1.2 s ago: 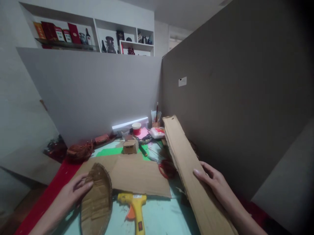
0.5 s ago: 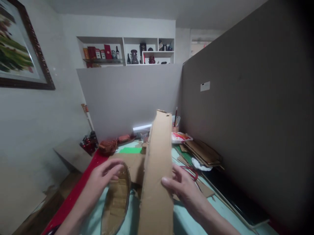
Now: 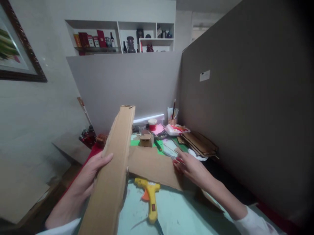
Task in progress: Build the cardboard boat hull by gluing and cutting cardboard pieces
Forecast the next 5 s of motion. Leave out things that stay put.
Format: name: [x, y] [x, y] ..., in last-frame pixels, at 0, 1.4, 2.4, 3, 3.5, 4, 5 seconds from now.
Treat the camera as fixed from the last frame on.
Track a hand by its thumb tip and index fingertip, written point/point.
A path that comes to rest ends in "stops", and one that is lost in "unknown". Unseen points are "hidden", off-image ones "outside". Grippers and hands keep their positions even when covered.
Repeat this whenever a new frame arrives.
long cardboard strip: [112, 173] [140, 161] [141, 166] [140, 169] [141, 170] [145, 180] [147, 183]
red-handled scissors: [178, 161] hidden [163, 167] [161, 168] [162, 170] [165, 175] hidden
left hand: [119, 157]/[122, 150] [139, 156]/[142, 158] [143, 161]/[143, 159] [147, 166]/[144, 166] [148, 166]/[145, 166] [152, 172]/[151, 175] [152, 175]/[151, 173]

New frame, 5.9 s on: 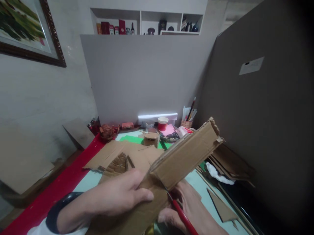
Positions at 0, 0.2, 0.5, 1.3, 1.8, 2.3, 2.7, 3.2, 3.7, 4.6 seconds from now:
long cardboard strip: [140, 209] [138, 212] [133, 204] [129, 199] [135, 198] [147, 199] [150, 209] [129, 195] [138, 200] [147, 194]
red-handled scissors: [174, 204] [173, 204] [168, 196] [167, 192] [165, 193] [167, 192] [168, 192] [168, 189] [179, 195] [179, 195]
left hand: [155, 193]/[148, 192] [157, 194]/[149, 192] [153, 190]/[141, 191] [149, 184]/[155, 175] [147, 185]/[150, 178] [152, 187]/[152, 179] [156, 203]/[153, 197] [140, 164]/[146, 152] [142, 173]/[152, 157] [143, 150]/[142, 144]
right hand: [159, 218]/[152, 187] [156, 216]/[153, 194] [154, 206]/[160, 203] [159, 197]/[161, 203] [156, 196]/[156, 198] unknown

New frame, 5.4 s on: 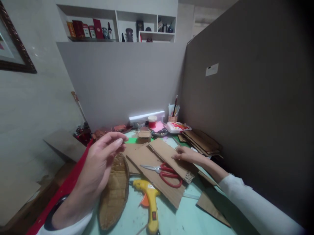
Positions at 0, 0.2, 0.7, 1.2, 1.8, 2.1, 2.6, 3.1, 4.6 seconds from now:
cardboard boat hull: [115, 191] [115, 191] [115, 191] [115, 191] [115, 191] [115, 191] [115, 191] [114, 191] outside
long cardboard strip: [172, 159] [172, 159] [192, 138] [196, 139] [200, 140] stops
short ragged cardboard offcut: [173, 164] [172, 164] [186, 143] hidden hidden hidden hidden hidden hidden
red-handled scissors: [164, 173] [164, 173] [164, 173] [164, 173] [164, 173] [170, 169] [171, 163] [182, 168] [182, 168]
yellow hot glue gun: [150, 200] [150, 200] [150, 200] [150, 200] [150, 200] [150, 200] [150, 200] [146, 192] hidden
left hand: [124, 138]/[124, 137] [126, 139]/[126, 138] [127, 140]/[127, 139] [128, 140]/[127, 139] [105, 149]/[105, 150] [106, 165]/[104, 167] [112, 168]/[110, 172] [112, 185]/[109, 182] outside/[45, 222]
right hand: [173, 157]/[173, 154] [172, 155]/[173, 153] [190, 136]/[190, 135] unknown

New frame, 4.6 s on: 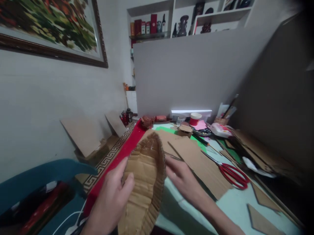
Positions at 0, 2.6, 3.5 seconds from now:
cardboard boat hull: [143, 186] [217, 185] hidden
plain angular cardboard sheet: [201, 166] [201, 166] [197, 157]
left hand: [134, 171]/[135, 156] [209, 180]/[208, 174] unknown
right hand: [160, 166]/[152, 163] [212, 152]/[210, 166] [197, 178]/[191, 157]

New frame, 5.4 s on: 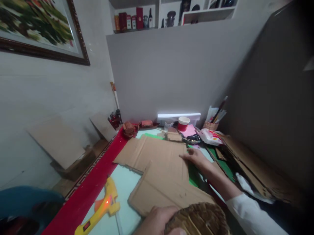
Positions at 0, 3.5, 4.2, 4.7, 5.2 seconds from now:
cardboard boat hull: [199, 223] hidden [166, 209] [155, 204] [143, 199]
cardboard sheet with red print: [164, 157] [193, 125] [187, 153] [199, 165] [218, 185]
left hand: outside/[190, 230] outside [164, 190]/[162, 180] unknown
right hand: [179, 151]/[179, 151] [219, 130]/[220, 131] [224, 161]/[231, 164] unknown

